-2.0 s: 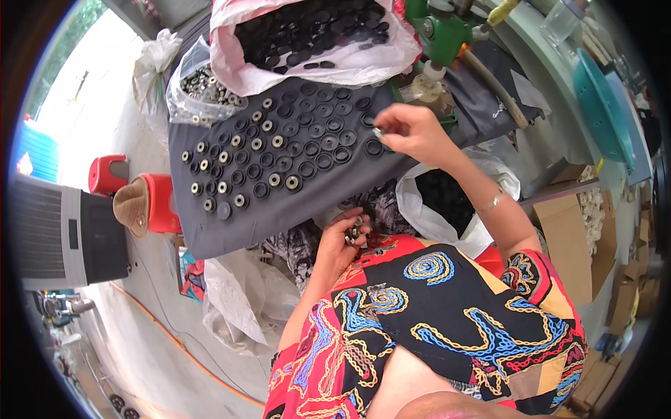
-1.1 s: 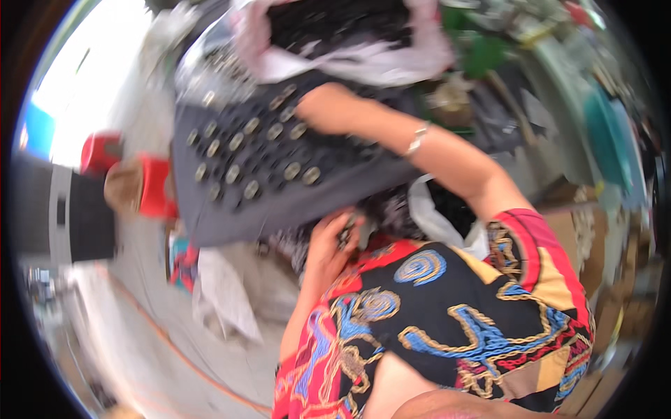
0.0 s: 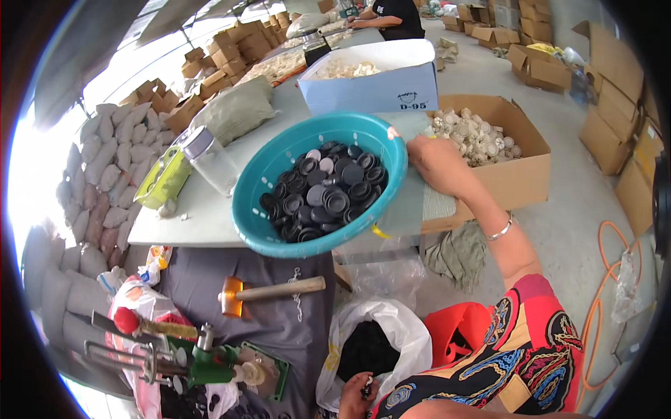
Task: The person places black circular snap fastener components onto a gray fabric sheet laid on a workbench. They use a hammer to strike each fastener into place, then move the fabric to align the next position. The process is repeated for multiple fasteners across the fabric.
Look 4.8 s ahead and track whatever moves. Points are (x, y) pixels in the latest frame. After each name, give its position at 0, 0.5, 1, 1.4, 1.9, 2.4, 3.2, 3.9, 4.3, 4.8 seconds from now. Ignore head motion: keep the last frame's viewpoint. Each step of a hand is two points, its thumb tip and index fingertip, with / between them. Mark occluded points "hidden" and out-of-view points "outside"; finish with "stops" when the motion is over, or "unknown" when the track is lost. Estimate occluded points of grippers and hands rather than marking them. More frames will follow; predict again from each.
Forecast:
handful of small metal discs: (367, 389) (375, 375) (381, 377) (380, 365) (385, 356) (351, 387) outside outside stops
left hand: (365, 375)/(369, 375) (375, 357)/(375, 357) (382, 362)/(377, 362) (381, 347)/(385, 349) (384, 341)/(386, 342) (342, 375)/(348, 373) outside outside stops
right hand: (412, 159)/(411, 157) (415, 167)/(404, 161) (414, 169)/(409, 162) (417, 170)/(414, 165) (412, 161)/(407, 156) (450, 135)/(446, 127) outside (225, 405)/(217, 405) stops

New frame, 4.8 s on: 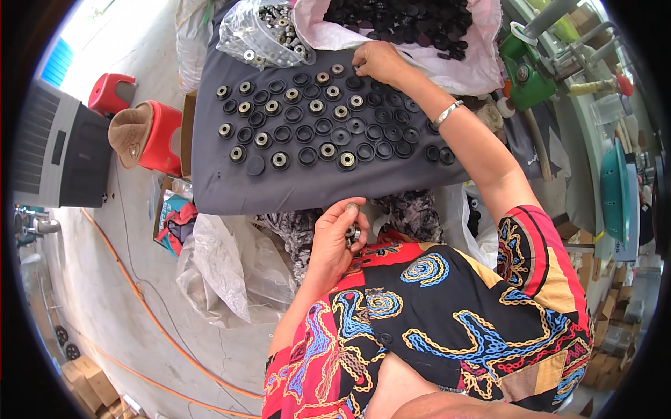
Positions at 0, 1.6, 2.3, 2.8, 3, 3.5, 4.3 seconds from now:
handful of small metal discs: (352, 234) (357, 234) (349, 226) (374, 219) (354, 223) (354, 230) (361, 223)
silver metal disc: (358, 68) (363, 70) (371, 93) (378, 111) (381, 120) (371, 78) (372, 76)
left hand: (354, 206)/(362, 201) (357, 206)/(365, 201) (352, 192)/(359, 190) (378, 192)/(387, 193) (357, 194)/(367, 192) (352, 203)/(361, 199) (351, 184)/(368, 188)
right hand: (359, 73)/(355, 63) (365, 73)/(358, 65) (350, 188)/(348, 177) (384, 201)/(378, 191) (389, 130)/(382, 120) (376, 85)/(369, 76) (364, 209)/(363, 196)

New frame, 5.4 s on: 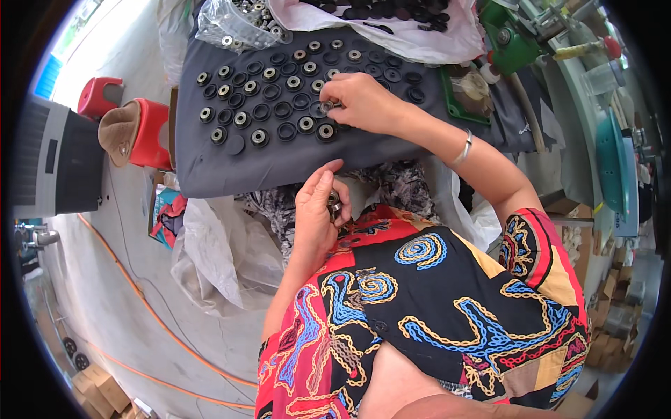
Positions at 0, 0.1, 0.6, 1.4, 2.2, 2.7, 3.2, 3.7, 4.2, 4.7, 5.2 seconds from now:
handful of small metal discs: (334, 209) (334, 208) (341, 210) (357, 207) (362, 204) (368, 206) (355, 211) (345, 213) (350, 214) (353, 212) (356, 209)
silver metal disc: hidden hidden hidden hidden hidden hidden (368, 96) (346, 98) (349, 99) (354, 101) (360, 103)
left hand: (325, 169)/(341, 163) (327, 171)/(341, 165) (335, 178)/(348, 171) (344, 164)/(363, 178) (354, 167)/(368, 181) (361, 175)/(367, 180) (349, 179)/(361, 178) (340, 183)/(352, 181) (345, 182)/(355, 180) unknown
right hand: (334, 118)/(327, 108) (329, 109)/(322, 99) (330, 119)/(330, 113) (368, 198)/(365, 188) (372, 181)/(377, 176) (380, 189)/(374, 176) (364, 106)/(359, 96) (352, 99)/(346, 93) (352, 114)/(339, 103) (357, 126)/(338, 107) (373, 143)/(364, 129)

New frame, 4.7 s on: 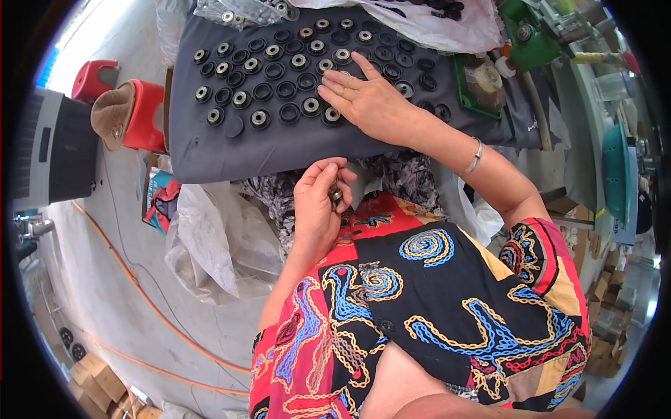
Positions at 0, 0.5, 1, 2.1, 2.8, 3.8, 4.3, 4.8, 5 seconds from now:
handful of small metal discs: (336, 193) (339, 191) (354, 195) (344, 200) hidden hidden (334, 210) (340, 214) (340, 211)
right hand: (344, 106)/(325, 87) (358, 123)/(349, 108) (363, 190)/(361, 177) (370, 72)/(370, 69) (344, 204)/(339, 197) (367, 169)/(365, 164) (378, 63)/(373, 53) stops

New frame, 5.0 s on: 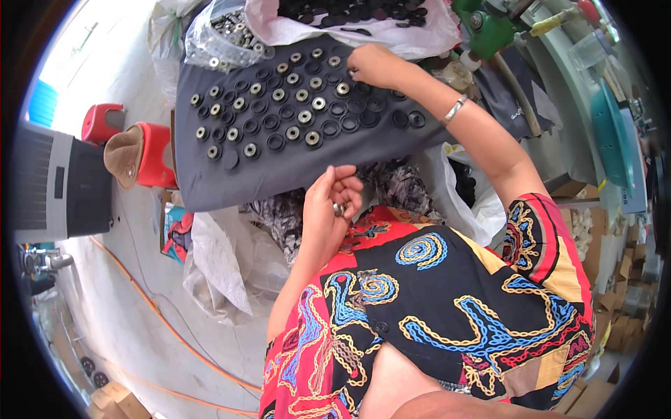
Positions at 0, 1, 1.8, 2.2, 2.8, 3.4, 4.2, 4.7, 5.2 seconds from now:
silver metal disc: hidden (351, 170) (345, 48) (346, 48) (361, 43) stops
silver metal disc: hidden hidden hidden hidden (339, 200) (362, 62) (361, 58) hidden hidden
left hand: (328, 168)/(352, 172) (339, 168)/(356, 178) (322, 178)/(334, 176) (330, 179)/(340, 177) (299, 166)/(331, 158) (295, 186)/(316, 176) (303, 196)/(308, 190) (194, 178)/(184, 173) (199, 158)/(186, 156)
right hand: (358, 76)/(358, 70) (357, 177)/(349, 166) (347, 53)/(345, 45) (348, 53)/(346, 44) (344, 183)/(341, 175) (368, 71)/(359, 59) (366, 64)/(358, 54) (284, 39)/(279, 39) (260, 36)/(262, 36)

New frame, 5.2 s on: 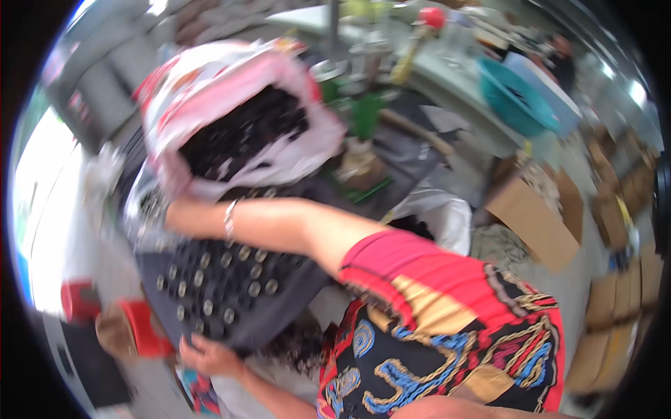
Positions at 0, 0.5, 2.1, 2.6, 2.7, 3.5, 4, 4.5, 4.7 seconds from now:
silver metal disc: hidden hidden (284, 213) (292, 237) (293, 237) (290, 242) stops
silver metal disc: hidden hidden hidden hidden hidden hidden hidden (316, 190) (332, 204)
left hand: (190, 338)/(181, 339) (197, 338)/(194, 340) (204, 338)/(196, 337) (204, 336)/(196, 335) (204, 336)/(196, 335) (208, 337)/(201, 335) (210, 336)/(202, 334) (204, 335)/(198, 333) (202, 336)/(196, 333)
right hand: (183, 226)/(184, 226) (190, 236)/(183, 234) (291, 208)/(283, 200) (302, 234)/(294, 229) (302, 235)/(294, 230) (191, 224)/(187, 225) (188, 216)/(186, 215) (316, 191)/(308, 189) (335, 201)/(329, 197)

